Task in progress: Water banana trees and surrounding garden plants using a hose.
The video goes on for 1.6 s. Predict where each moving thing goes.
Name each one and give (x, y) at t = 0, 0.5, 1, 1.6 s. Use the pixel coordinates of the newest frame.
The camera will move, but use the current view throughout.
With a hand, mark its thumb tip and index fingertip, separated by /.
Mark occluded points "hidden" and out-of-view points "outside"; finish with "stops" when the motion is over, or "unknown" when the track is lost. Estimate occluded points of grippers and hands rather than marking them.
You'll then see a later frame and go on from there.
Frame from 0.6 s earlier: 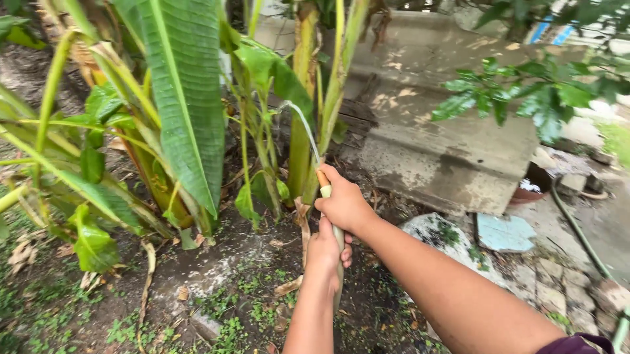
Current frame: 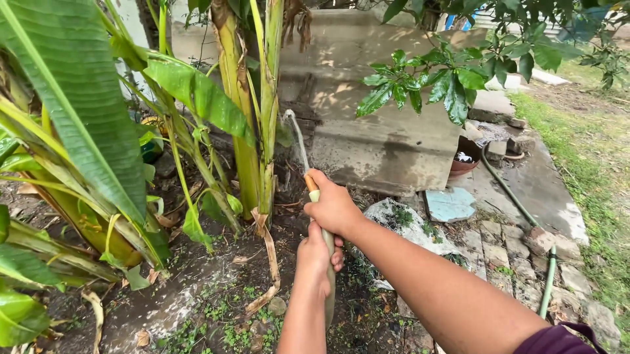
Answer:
green garden hose with orange nozzle: (314, 195) (249, 197) (260, 195) (286, 190)
left hand: (312, 219)/(336, 243) (250, 221)/(276, 240) (259, 219)/(283, 238) (284, 214)/(307, 236)
right hand: (308, 208)/(309, 169) (244, 211)/(242, 174) (253, 208)/(254, 169) (279, 203)/(281, 167)

